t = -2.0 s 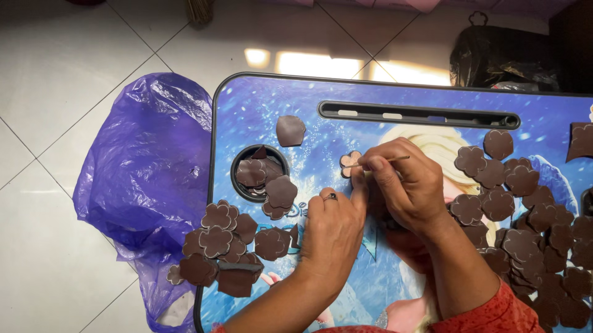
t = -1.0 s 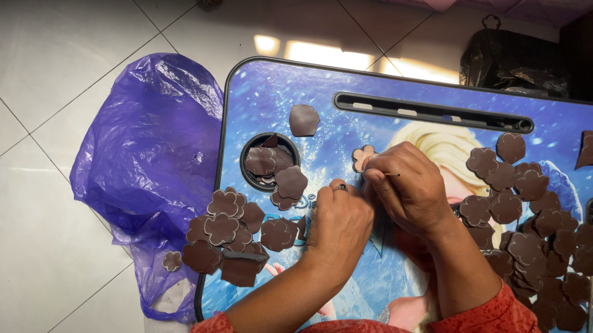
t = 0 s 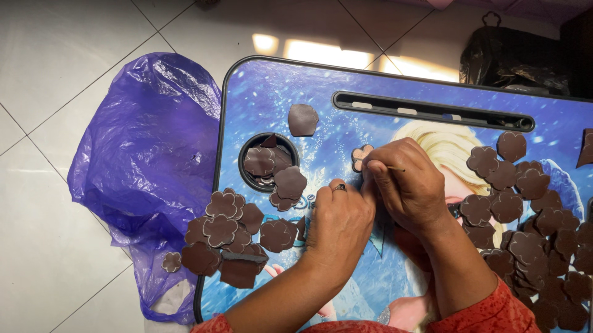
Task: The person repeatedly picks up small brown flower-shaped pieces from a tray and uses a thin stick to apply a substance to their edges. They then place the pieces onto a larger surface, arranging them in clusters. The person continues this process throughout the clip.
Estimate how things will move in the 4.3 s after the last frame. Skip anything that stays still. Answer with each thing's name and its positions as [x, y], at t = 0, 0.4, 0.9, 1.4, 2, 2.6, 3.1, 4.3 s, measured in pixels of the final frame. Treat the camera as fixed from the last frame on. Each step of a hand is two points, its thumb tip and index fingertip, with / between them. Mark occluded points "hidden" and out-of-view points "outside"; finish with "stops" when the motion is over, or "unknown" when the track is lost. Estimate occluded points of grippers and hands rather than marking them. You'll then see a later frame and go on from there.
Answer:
thin wooden stick: [385, 166] [423, 138] [496, 99] [559, 85] outside outside outside outside
left hand: [352, 198]/[352, 194] [383, 183]/[386, 147] [440, 148]/[449, 108] [482, 142]/[490, 103] [554, 144]/[566, 107] outside outside outside
right hand: [366, 159]/[369, 161] [410, 131]/[409, 136] [484, 91]/[483, 98] [544, 80]/[537, 85] outside outside outside outside

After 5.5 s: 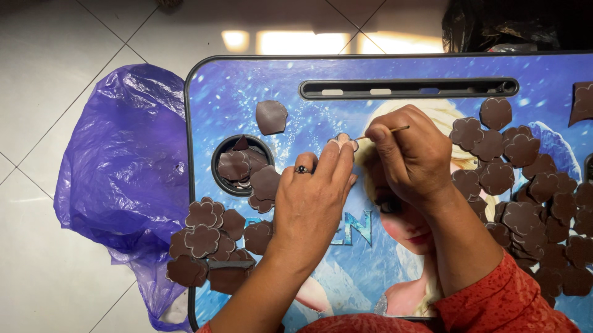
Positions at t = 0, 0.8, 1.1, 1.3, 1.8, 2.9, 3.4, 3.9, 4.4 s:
thin wooden stick: [381, 133] [375, 184] [376, 185] [375, 188] [366, 200] [345, 223] [352, 231] [385, 216] hidden
tan flower template: [343, 144] [343, 144] [343, 144] [343, 144] [343, 144] [343, 144] [343, 144] [343, 144] [332, 205]
brown flower piece: [345, 145] [345, 145] [345, 145] [345, 145] [345, 145] [345, 145] [345, 145] [345, 145] [332, 207]
rough-cut brown piece: [271, 117] [271, 117] [271, 117] [271, 117] [271, 117] [271, 117] [271, 117] [271, 117] [260, 147]
left hand: [352, 181]/[348, 141] [349, 194]/[348, 185] [350, 194]/[350, 185] [350, 195]/[351, 184] [338, 207]/[345, 193] [327, 218]/[331, 206] [327, 227]/[333, 218] [333, 226]/[339, 217] [264, 182]/[223, 152]
right hand: [373, 125]/[374, 133] [364, 178]/[367, 183] [365, 180]/[370, 185] [364, 183]/[370, 188] [352, 198]/[357, 202] [332, 221]/[333, 217] [338, 230]/[342, 227] [372, 204]/[373, 213] [326, 207]/[340, 183]

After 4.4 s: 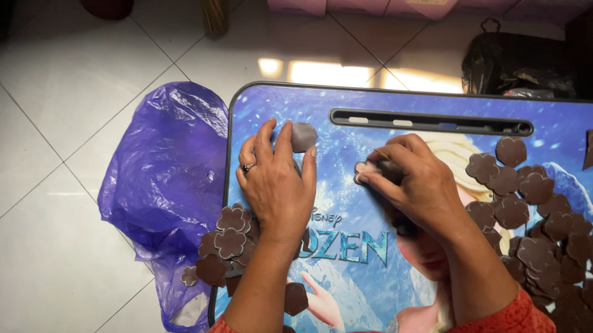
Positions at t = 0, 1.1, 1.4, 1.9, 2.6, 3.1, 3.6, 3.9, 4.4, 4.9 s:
thin wooden stick: hidden [495, 165] [408, 188] hidden hidden hidden hidden hidden hidden hidden
tan flower template: [365, 172] [460, 181] [381, 197] [377, 194] [382, 190] [387, 185] [391, 181] [391, 181] [395, 181] [398, 180]
rough-cut brown piece: [302, 137] [282, 179] [293, 178] [299, 167] [306, 152] stops
brown flower piece: [305, 196] [305, 196] [305, 196] [313, 190] [314, 186] [310, 172] [322, 165] stops
brown flower piece: [302, 237] [302, 237] [302, 237] [302, 237] [302, 237] [302, 237] [327, 226] [328, 202] [357, 191] [378, 213]
brown pentagon piece: [295, 299] [295, 299] [295, 299] [295, 299] [295, 299] [295, 299] [295, 299] [295, 299] [295, 299] [356, 276]
left hand: [313, 152]/[287, 125] [266, 199]/[270, 188] [275, 190]/[277, 174] [323, 205]/[302, 190] [331, 212]/[314, 193] [311, 202]/[304, 190] [331, 241]/[320, 226] [320, 210]/[316, 182] [354, 203]/[348, 170] [386, 239]/[382, 193]
right hand: [360, 174]/[373, 156] [468, 186]/[471, 180] [386, 204]/[383, 198] [373, 200]/[372, 198] [381, 188]/[382, 186] [392, 184]/[392, 181] [401, 178]/[401, 176] [404, 177]/[403, 175] [416, 177]/[417, 172] [419, 174]/[419, 171]

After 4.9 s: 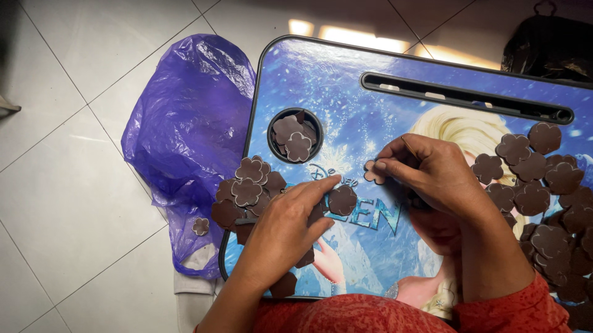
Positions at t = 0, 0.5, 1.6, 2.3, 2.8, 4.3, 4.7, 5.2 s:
thin wooden stick: hidden hidden hidden hidden hidden hidden [397, 192] [547, 175]
tan flower template: [375, 171] [378, 171] [378, 168] [373, 164] [372, 165] [345, 156] [354, 204] [378, 219]
brown flower piece: [342, 200] [345, 196] [304, 173] stops
brown pentagon piece: [304, 256] hidden [298, 239] stops
purple plastic bag: [190, 136] [190, 136] [190, 136] [177, 115] [189, 121] [203, 79] [216, 96] [223, 111]
left hand: [331, 224]/[335, 177] [352, 207]/[353, 171] [230, 199]/[221, 173] [210, 88]/[199, 89] [201, 65]/[200, 61] [218, 103]/[217, 97] [216, 122]/[214, 111] [232, 130]/[224, 114]
right hand: [380, 164]/[382, 161] [386, 164]/[389, 159] [374, 163]/[377, 157] [364, 159]/[364, 153] [365, 152]/[365, 149] [377, 146]/[379, 141] [388, 202]/[392, 195] [527, 183]/[540, 174]

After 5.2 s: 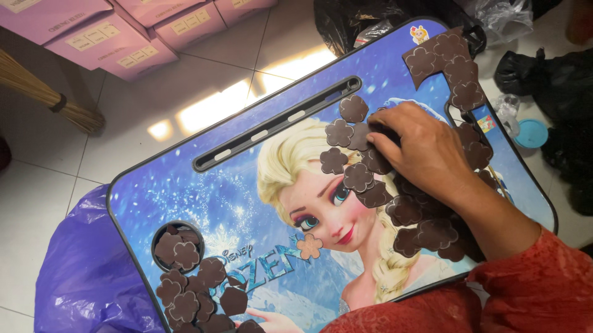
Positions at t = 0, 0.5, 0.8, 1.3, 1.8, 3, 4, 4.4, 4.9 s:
thin wooden stick: [378, 120] [375, 116] [375, 111] [376, 102] [407, 141] [314, 183] [305, 130] [362, 160] [302, 190]
tan flower template: [309, 246] [309, 246] [309, 246] [309, 246] [309, 246] [308, 234] [298, 145] [351, 181] [306, 206]
bunch of brown flower pieces: hidden [181, 269] [241, 218] [237, 209] [226, 201] [224, 196] stops
brown flower piece: hidden hidden hidden hidden hidden [283, 196] [282, 204] [281, 209] [278, 215]
left hand: [80, 300]/[67, 288] [170, 253]/[160, 231] [232, 206]/[223, 186] [219, 206]/[210, 177] [207, 195]/[188, 174] [294, 248]/[282, 225] [293, 224]/[267, 190] [285, 229]/[264, 203] [269, 227]/[263, 205]
right hand: [369, 139]/[373, 123] [369, 140]/[376, 126] [375, 133]/[379, 117] [368, 125]/[372, 114] [399, 151]/[402, 138] [309, 193]/[305, 179] [289, 147]/[285, 139] [334, 178]/[330, 169] [295, 203]/[292, 196]

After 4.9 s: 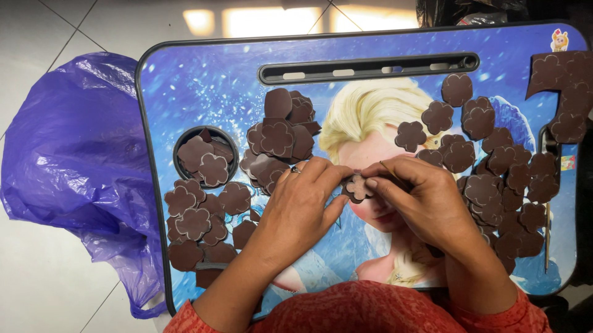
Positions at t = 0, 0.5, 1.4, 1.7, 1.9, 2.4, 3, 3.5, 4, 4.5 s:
thin wooden stick: [389, 172] [377, 171] [375, 172] [373, 174] [377, 175] [383, 189] [423, 194] [368, 208] [362, 208] [366, 200]
left hand: [346, 198]/[351, 173] [338, 196]/[347, 167] [349, 187]/[345, 152] [351, 188]/[347, 153] [350, 190]/[347, 162] [351, 190]/[346, 176] [350, 228]/[350, 191] [339, 237]/[337, 222] [339, 238]/[336, 227] [338, 242]/[336, 228]
right hand: [376, 183]/[371, 174] [368, 181]/[363, 170] [368, 181]/[366, 169] [366, 182]/[363, 170] [370, 182]/[366, 169] [375, 197]/[374, 176] [416, 189]/[399, 176] [359, 204]/[355, 201] [355, 208]/[353, 202] [356, 194]/[352, 192]

